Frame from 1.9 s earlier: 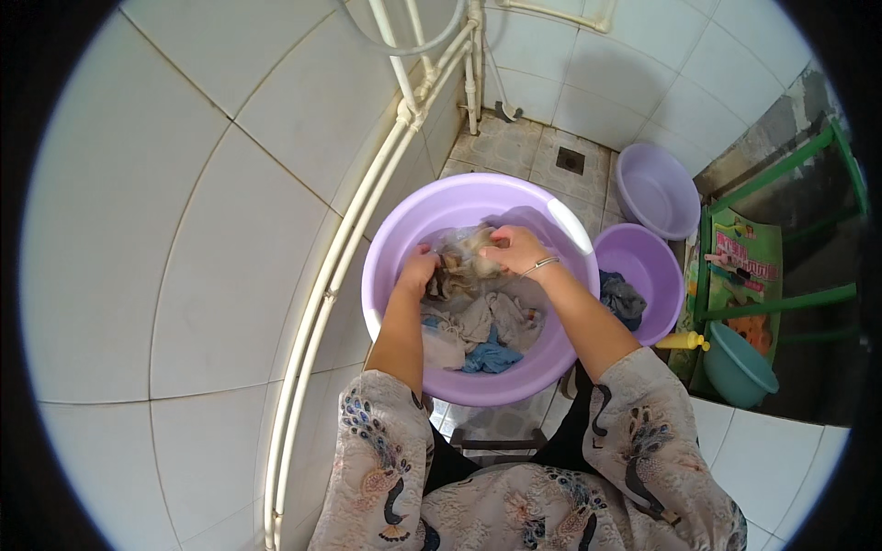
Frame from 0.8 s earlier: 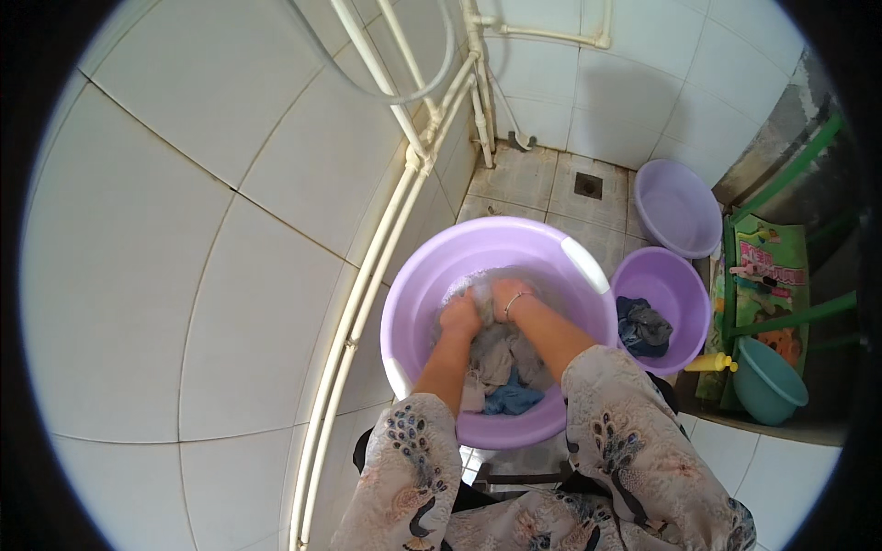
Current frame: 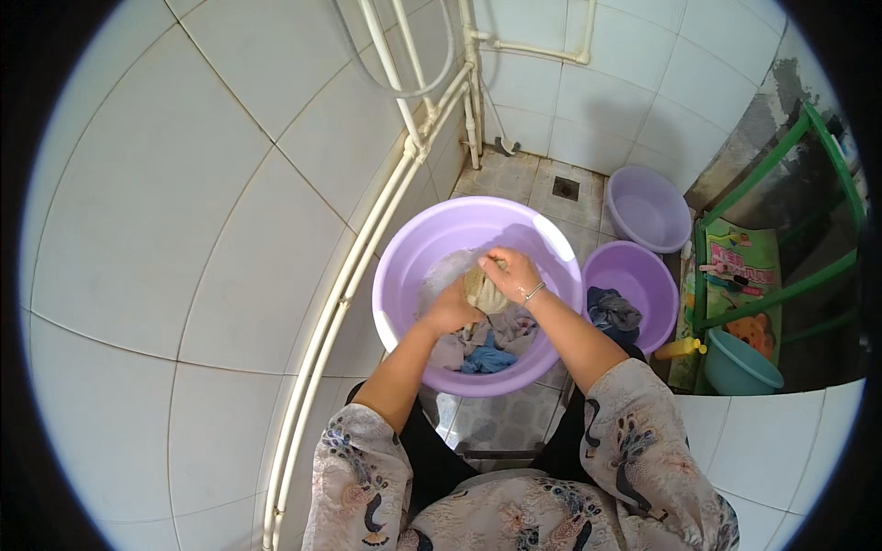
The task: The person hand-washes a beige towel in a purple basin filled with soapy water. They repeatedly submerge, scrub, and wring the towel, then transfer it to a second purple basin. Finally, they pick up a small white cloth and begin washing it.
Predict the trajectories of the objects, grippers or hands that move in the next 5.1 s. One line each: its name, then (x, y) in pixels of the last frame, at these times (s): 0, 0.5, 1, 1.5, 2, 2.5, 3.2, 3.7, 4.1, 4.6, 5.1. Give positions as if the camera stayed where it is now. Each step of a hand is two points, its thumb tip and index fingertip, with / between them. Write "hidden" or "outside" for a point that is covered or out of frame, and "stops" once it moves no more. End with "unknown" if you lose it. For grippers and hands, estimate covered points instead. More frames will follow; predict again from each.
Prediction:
beige towel: (482, 291) (499, 295) (488, 287) (495, 287) (481, 272) (487, 310) (491, 300) (489, 299) (480, 290) (491, 320) (490, 299)
left hand: (480, 317)/(474, 282) (491, 318)/(481, 270) (488, 307)/(484, 266) (501, 312)/(485, 276) (484, 309)/(466, 259) (486, 339)/(489, 293) (495, 327)/(480, 293) (491, 332)/(491, 291) (461, 320)/(479, 305) (473, 353)/(493, 333) (498, 323)/(486, 294)
right hand: (483, 265)/(488, 259) (489, 254)/(498, 263) (492, 255)/(489, 241) (490, 254)/(498, 254) (496, 254)/(493, 242) (511, 306)/(488, 266) (509, 299)/(498, 277) (506, 305)/(494, 262) (505, 314)/(498, 275) (509, 331)/(496, 290) (514, 299)/(498, 271)

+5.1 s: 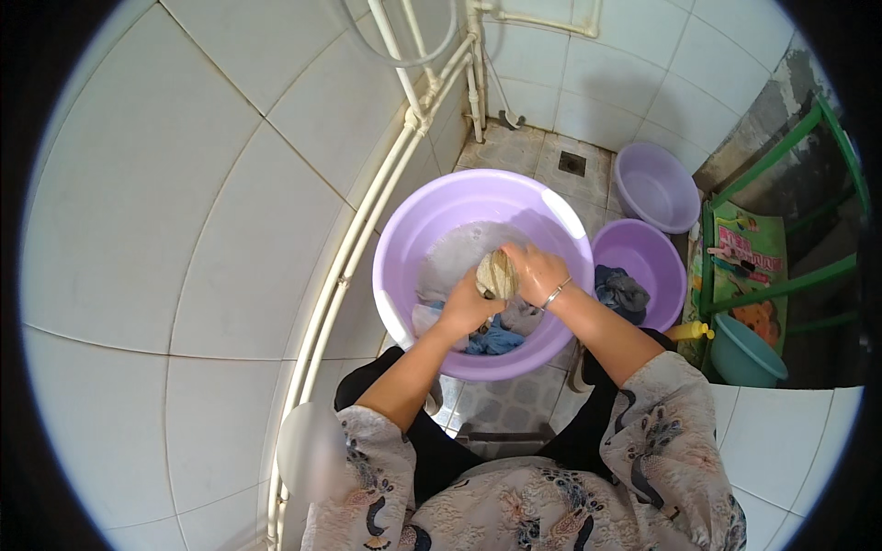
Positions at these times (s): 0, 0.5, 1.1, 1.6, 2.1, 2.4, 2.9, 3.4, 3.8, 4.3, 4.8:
beige towel: (496, 277) (490, 253) (496, 301) (509, 299) (501, 294) (494, 291) (490, 248) (647, 221) (649, 245) (651, 270) (651, 270)
small white mesh drawstring pouch: (438, 321) (438, 321) (438, 321) (438, 321) (438, 321) (438, 321) (438, 321) (438, 321) (438, 321) (453, 346) (450, 341)
left hand: (506, 304)/(492, 272) (470, 258)/(478, 240) (485, 325)/(497, 288) (515, 321)/(511, 290) (514, 312)/(507, 294) (504, 305)/(496, 286) (441, 233)/(457, 245) (453, 260)/(448, 250) (442, 305)/(445, 287) (439, 315)/(440, 311) (447, 276)/(451, 276)
right hand: (521, 278)/(505, 248) (513, 251)/(501, 221) (518, 281)/(508, 264) (528, 291)/(505, 275) (522, 298)/(511, 274) (516, 299)/(508, 272) (517, 266)/(516, 220) (658, 249)/(679, 205) (619, 241)/(625, 219) (507, 279)/(501, 266) (474, 316)/(468, 300)

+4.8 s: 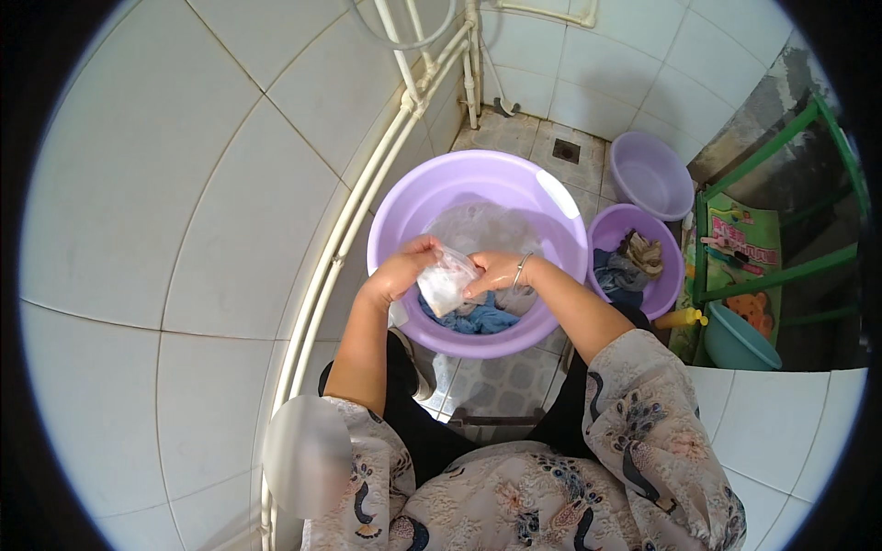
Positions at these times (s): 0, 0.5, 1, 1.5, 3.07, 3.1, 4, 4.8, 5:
small white mesh drawstring pouch: (445, 281) (469, 218) (637, 204) (546, 223) (486, 234) (485, 234) (499, 239) (487, 226) (483, 238)
left hand: (441, 253)/(445, 253) (444, 228)/(452, 228) (472, 254)/(471, 248) (488, 226)/(498, 223) (465, 221)/(471, 226) (465, 221)/(471, 226) (499, 267)/(491, 242) (468, 228)/(473, 222) (474, 232)/(481, 230)
right hand: (468, 294)/(462, 279) (478, 236)/(478, 224) (633, 212)/(641, 201) (553, 234)/(547, 208) (506, 227)/(499, 221) (504, 233)/(498, 225) (509, 230)/(503, 224) stops

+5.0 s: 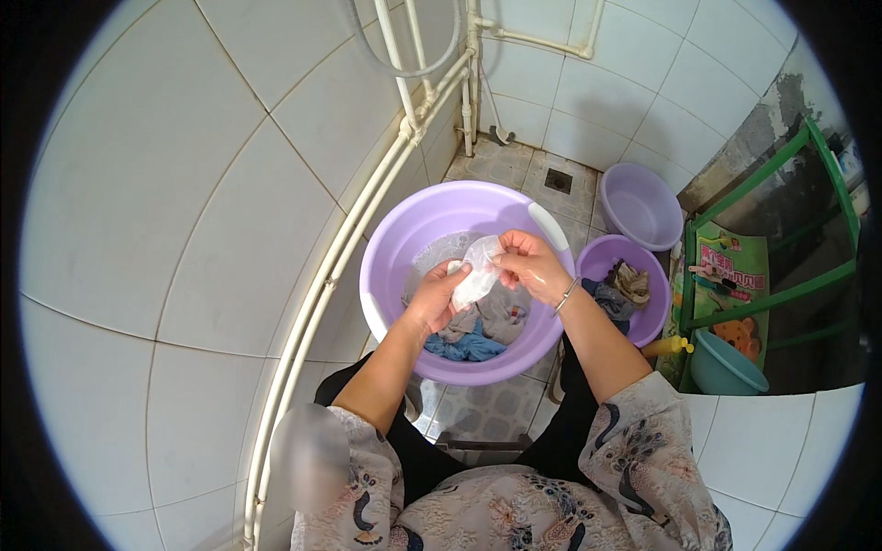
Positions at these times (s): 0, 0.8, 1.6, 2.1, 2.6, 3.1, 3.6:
small white mesh drawstring pouch: (474, 274) (463, 260) (459, 270) (465, 266) (476, 268) (465, 284) (498, 294)
left hand: (464, 263)/(471, 261) (462, 267)/(461, 248) (430, 252)/(454, 249) (454, 251)/(476, 252) (468, 259)/(472, 255) (454, 262)/(452, 249) (507, 299)/(508, 269)
right hand: (495, 257)/(493, 255) (494, 255)/(500, 251) (472, 282)/(476, 246) (486, 261)/(486, 235) (488, 258)/(485, 240) (494, 256)/(485, 246) (508, 241)/(499, 209)

